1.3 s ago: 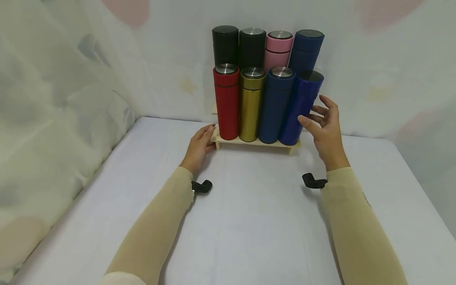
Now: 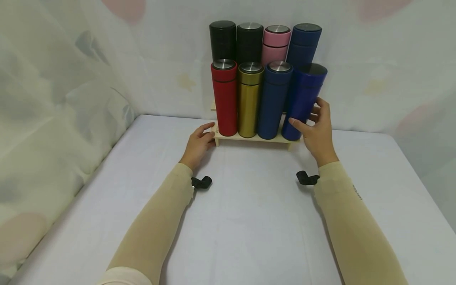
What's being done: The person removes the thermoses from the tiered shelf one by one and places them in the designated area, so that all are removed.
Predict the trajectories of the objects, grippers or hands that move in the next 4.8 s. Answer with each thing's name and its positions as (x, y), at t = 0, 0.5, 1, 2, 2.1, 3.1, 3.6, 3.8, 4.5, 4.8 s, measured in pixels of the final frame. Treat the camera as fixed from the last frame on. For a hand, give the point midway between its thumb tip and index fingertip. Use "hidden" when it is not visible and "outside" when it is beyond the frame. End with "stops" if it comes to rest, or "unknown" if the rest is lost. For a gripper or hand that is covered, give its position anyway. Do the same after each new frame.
glossy royal blue thermos: (304, 102) (318, 98) (326, 99) (322, 111) stops
right hand: (299, 106) (312, 102) (320, 104) (318, 114) (318, 114) (349, 96) (360, 83) (356, 82) (311, 91) (296, 98)

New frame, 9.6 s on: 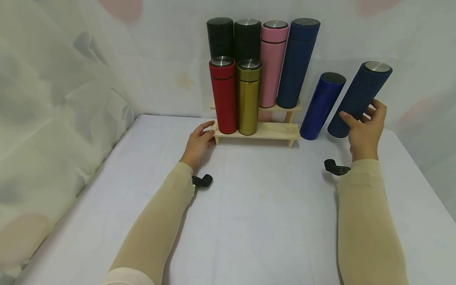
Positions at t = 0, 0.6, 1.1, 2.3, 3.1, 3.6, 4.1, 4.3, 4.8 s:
matte navy thermos with silver top: (358, 99) (349, 108) stops
right hand: (352, 102) (344, 110) (343, 110) (370, 92) (409, 63) (368, 61) (324, 72) (311, 76) (277, 90)

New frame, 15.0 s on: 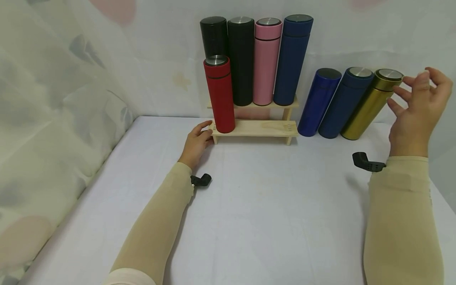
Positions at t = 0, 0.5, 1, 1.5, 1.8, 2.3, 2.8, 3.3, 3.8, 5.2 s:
red thermos: (221, 94) (221, 94) (221, 94) (221, 94) (221, 94) (221, 94) (222, 94) (221, 94) (224, 96) (279, 92)
right hand: (418, 69) (400, 60) (347, 68) (288, 88) (256, 103) (228, 102) (221, 99) (218, 99) (221, 101) (274, 100)

